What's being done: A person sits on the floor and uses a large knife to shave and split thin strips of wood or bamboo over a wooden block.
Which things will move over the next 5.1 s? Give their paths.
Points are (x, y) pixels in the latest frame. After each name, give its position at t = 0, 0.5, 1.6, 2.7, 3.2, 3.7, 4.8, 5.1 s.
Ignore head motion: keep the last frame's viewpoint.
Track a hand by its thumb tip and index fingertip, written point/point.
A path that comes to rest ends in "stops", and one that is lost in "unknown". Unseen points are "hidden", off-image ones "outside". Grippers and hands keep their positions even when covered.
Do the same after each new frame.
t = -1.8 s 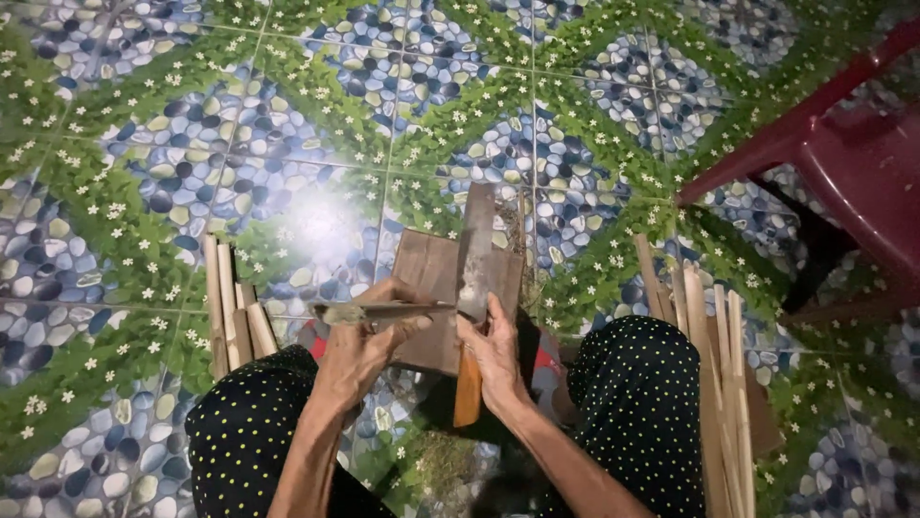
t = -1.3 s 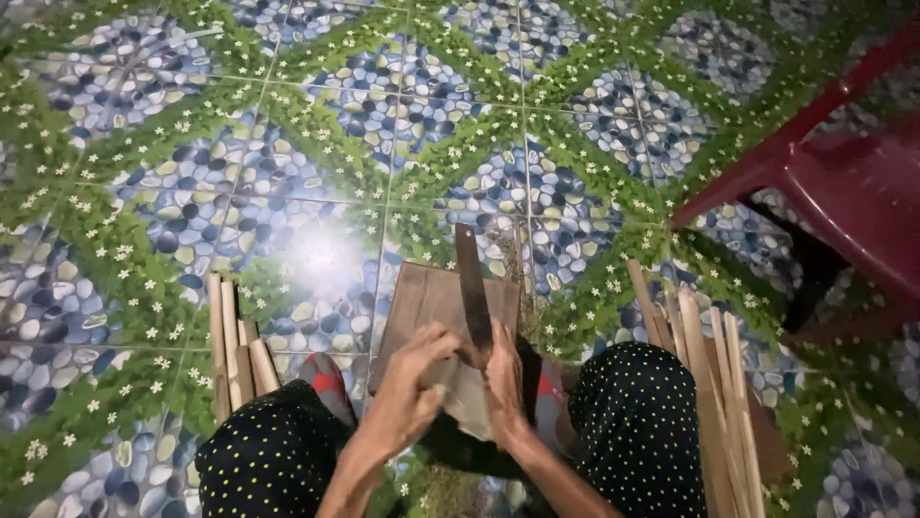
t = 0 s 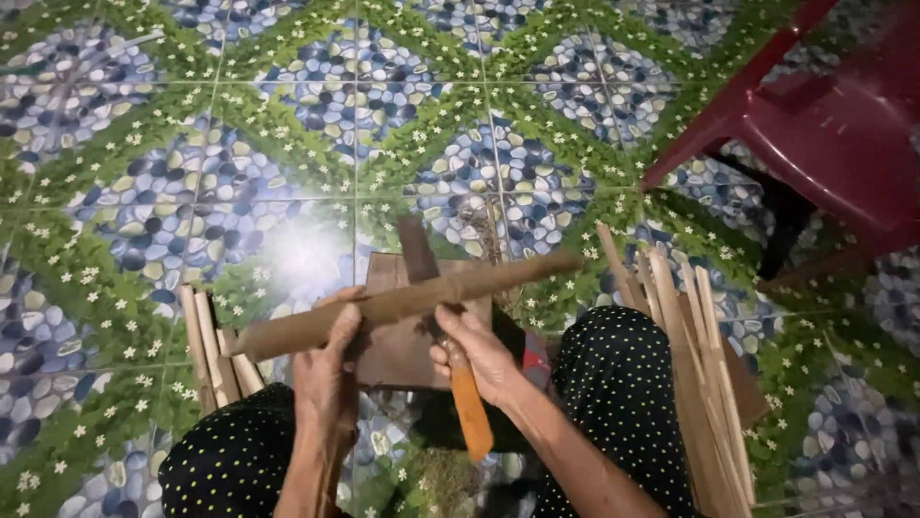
large knife with orange handle: (444, 331) (473, 375) outside (483, 337) (473, 335) (433, 344) (481, 338) (472, 338)
split bamboo strip: (410, 302) (323, 310) (307, 295) (323, 315) (310, 322) (324, 315) (314, 317) (307, 318)
left hand: (354, 316)/(356, 299) (301, 309)/(302, 298) (271, 280)/(282, 268) (342, 314)/(330, 295) (320, 320)/(313, 302) (324, 319)/(325, 305) (306, 324)/(295, 311) (314, 323)/(307, 313)
right hand: (437, 313)/(439, 314) (465, 355)/(471, 359) outside (477, 326)/(479, 328) (467, 322)/(468, 329) (424, 329)/(430, 333) (477, 322)/(479, 321) (467, 322)/(473, 330)

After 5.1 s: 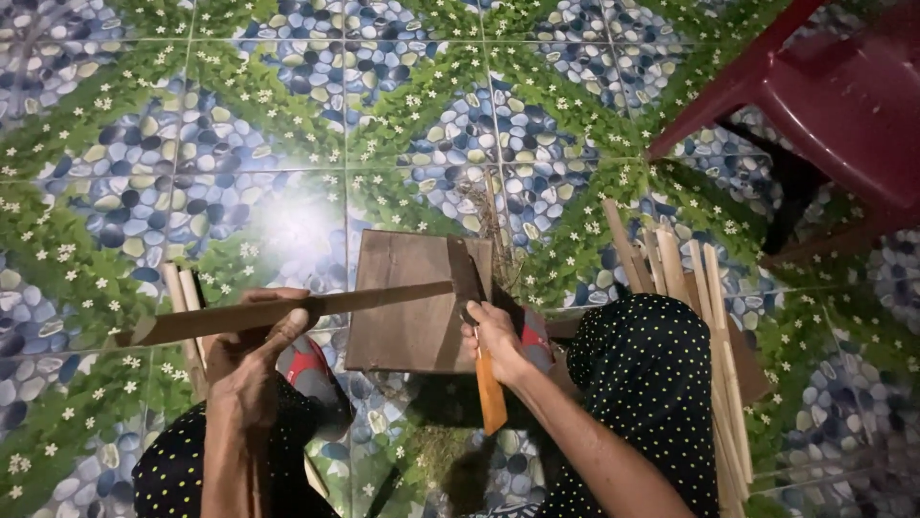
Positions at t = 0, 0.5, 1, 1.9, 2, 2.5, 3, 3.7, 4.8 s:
large knife with orange handle: (474, 319) (447, 332) (466, 328) (436, 334) (453, 338) (444, 349) (446, 340) (419, 345) (430, 341)
split bamboo strip: (299, 308) (309, 307) (310, 319) (315, 318) (314, 324) (319, 327) (320, 321) (303, 303) (305, 308)
left hand: (307, 313)/(298, 301) (316, 312)/(310, 303) (333, 320)/(319, 306) (346, 324)/(336, 312) (349, 323)/(340, 316) (359, 329)/(354, 314) (354, 325)/(347, 314) (313, 285)/(289, 286) (317, 291)/(294, 301)
right hand: (469, 303)/(475, 311) (438, 316)/(442, 320) (455, 310)/(457, 320) (429, 313)/(433, 323) (443, 312)/(444, 323) (436, 324)/(435, 340) (438, 316)/(438, 331) (413, 322)/(412, 339) (421, 317)/(418, 336)

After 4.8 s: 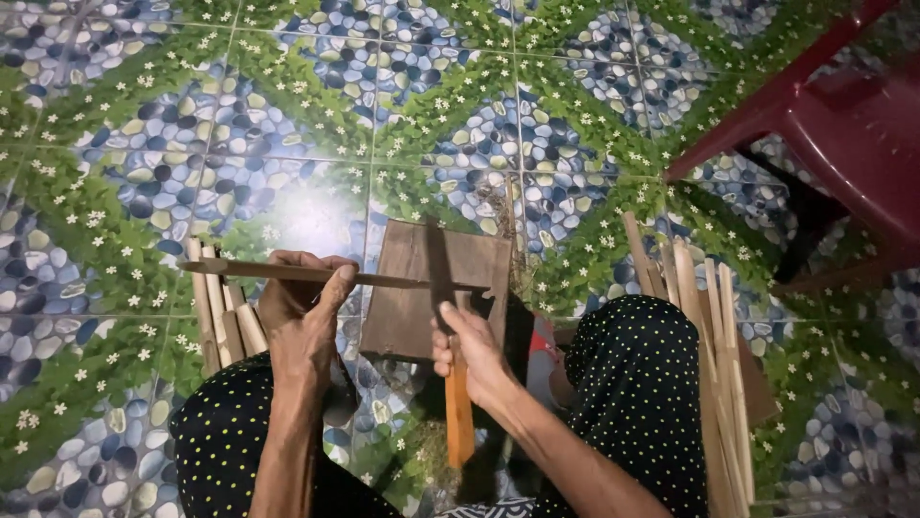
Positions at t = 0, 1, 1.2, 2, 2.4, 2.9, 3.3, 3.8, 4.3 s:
large knife with orange handle: (447, 328) (464, 329) (457, 331) (439, 336) (439, 332) (439, 337) (427, 331) (447, 317) (459, 286)
split bamboo strip: (339, 276) (348, 279) (347, 279) (346, 278) (347, 278) (344, 278) (342, 273) (348, 264) (368, 282)
left hand: (353, 261)/(329, 270) (367, 276)/(339, 270) (369, 277)/(339, 272) (368, 279)/(338, 273) (366, 278)/(335, 272) (365, 276)/(333, 273) (365, 272)/(329, 272) (363, 258)/(329, 266) (423, 285)/(405, 270)
right hand: (441, 304)/(436, 322) (458, 305)/(453, 320) (451, 306)/(446, 323) (439, 307)/(433, 329) (433, 304)/(429, 326) (433, 306)/(429, 327) (425, 303)/(420, 329) (445, 294)/(434, 307) (437, 297)/(444, 267)

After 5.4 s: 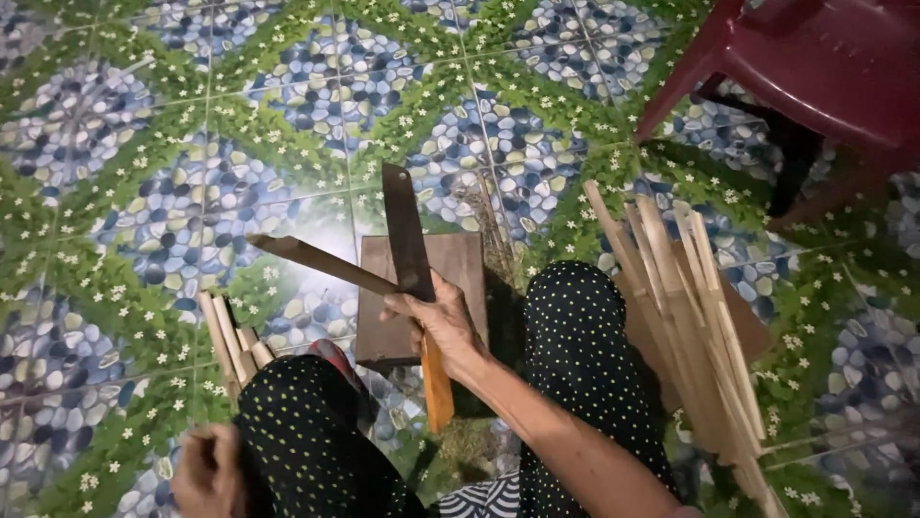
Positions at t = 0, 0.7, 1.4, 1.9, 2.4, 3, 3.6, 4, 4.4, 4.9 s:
large knife with orange handle: (417, 295) (415, 290) (438, 315) (427, 321) (412, 333) (415, 334) (412, 333) (423, 324) (425, 308) (421, 321)
split bamboo strip: (345, 270) (330, 295) (328, 296) (318, 298) (315, 302) (315, 306) (317, 305) (312, 311) (303, 304) (301, 302)
left hand: (221, 429)/(225, 441) (322, 318)/(314, 284) (289, 310)/(281, 299) (290, 308)/(279, 295) (287, 307)/(279, 295) (292, 315)/(283, 299) (298, 313)/(285, 301) (298, 312)/(282, 309) (279, 315)/(261, 298) (287, 313)/(259, 288)
right hand: (389, 299)/(396, 282) (396, 304)/(431, 265) (424, 292)/(428, 300) (413, 299)/(414, 310) (401, 306)/(403, 319) (405, 309)/(404, 320) (398, 312)/(403, 324) (407, 306)/(407, 315) (412, 300)/(406, 304) (407, 311)/(400, 312)

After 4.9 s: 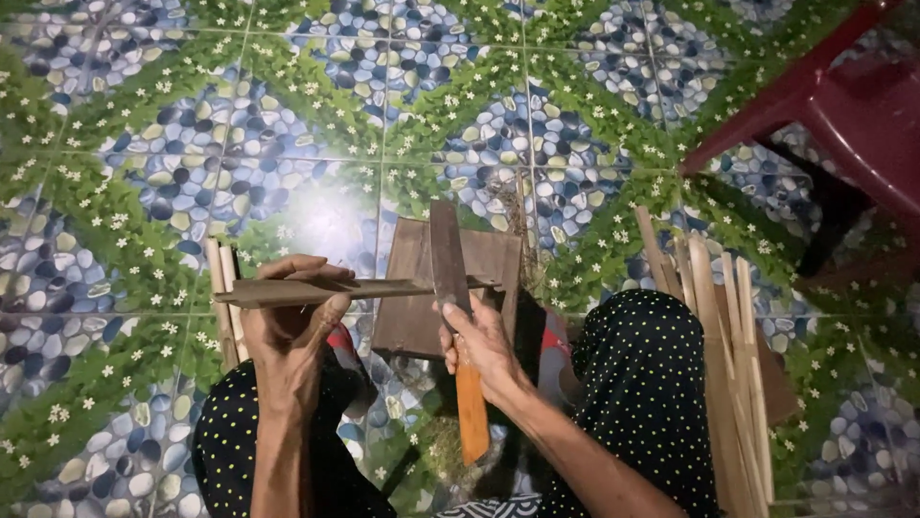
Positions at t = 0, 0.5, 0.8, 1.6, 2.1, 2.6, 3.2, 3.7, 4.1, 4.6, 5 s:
large knife with orange handle: (457, 322) (460, 323) (449, 337) (455, 338) (466, 317) (438, 329) (441, 331) (435, 333) (432, 330) (491, 317) (465, 322)
left hand: (344, 299)/(315, 264) (345, 303)/(319, 257) (347, 301)/(325, 266) (341, 285)/(310, 272) (341, 305)/(340, 286) (341, 296)/(338, 275) (340, 308)/(313, 277) (346, 290)/(321, 278) (339, 280)/(317, 278) (329, 279)/(308, 280) (331, 275)/(310, 277)
right hand: (446, 309)/(436, 308) (448, 305)/(439, 308) (437, 314)/(431, 323) (443, 308)/(438, 319) (457, 292)/(452, 313) (434, 303)/(428, 321) (435, 306)/(432, 324) (435, 306)/(425, 324) (429, 307)/(427, 326) (488, 293)/(480, 309) (458, 297)/(454, 314)

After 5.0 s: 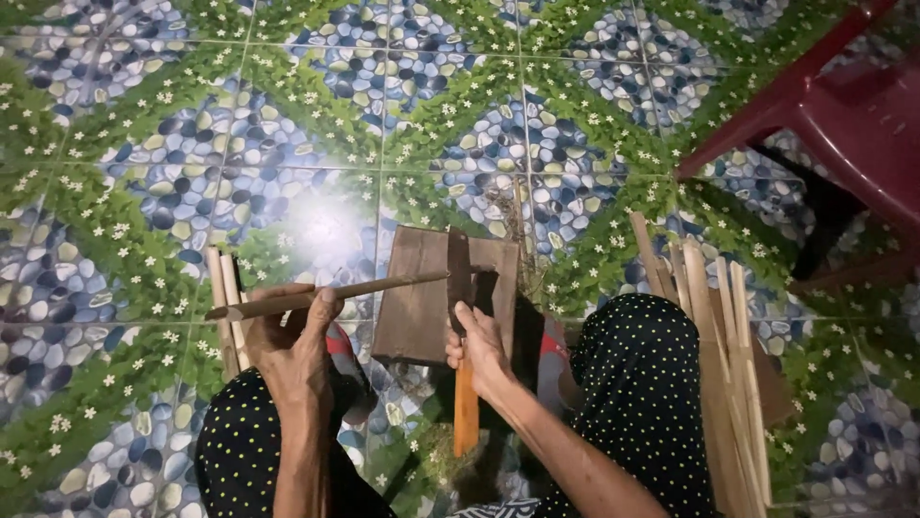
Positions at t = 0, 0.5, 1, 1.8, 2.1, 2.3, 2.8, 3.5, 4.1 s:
large knife with orange handle: (461, 328) (409, 353) (441, 333) (424, 340) (430, 337) (439, 337) (439, 338) (468, 308) (455, 307)
split bamboo strip: (348, 291) (351, 288) (351, 289) (352, 294) (351, 291) (351, 291) (349, 293) (414, 301) (438, 286)
left hand: (328, 284)/(307, 287) (330, 282)/(308, 285) (333, 284)/(312, 286) (345, 295)/(332, 294) (341, 297)/(330, 299) (333, 300)/(320, 304) (325, 301)/(311, 306) (401, 309)/(398, 302) (395, 307)/(405, 286)
right hand: (454, 303)/(450, 320) (405, 325)/(405, 344) (428, 309)/(423, 334) (418, 314)/(419, 335) (424, 312)/(422, 336) (430, 310)/(427, 333) (429, 312)/(426, 335) (463, 281)/(462, 296) (431, 318)/(438, 286)

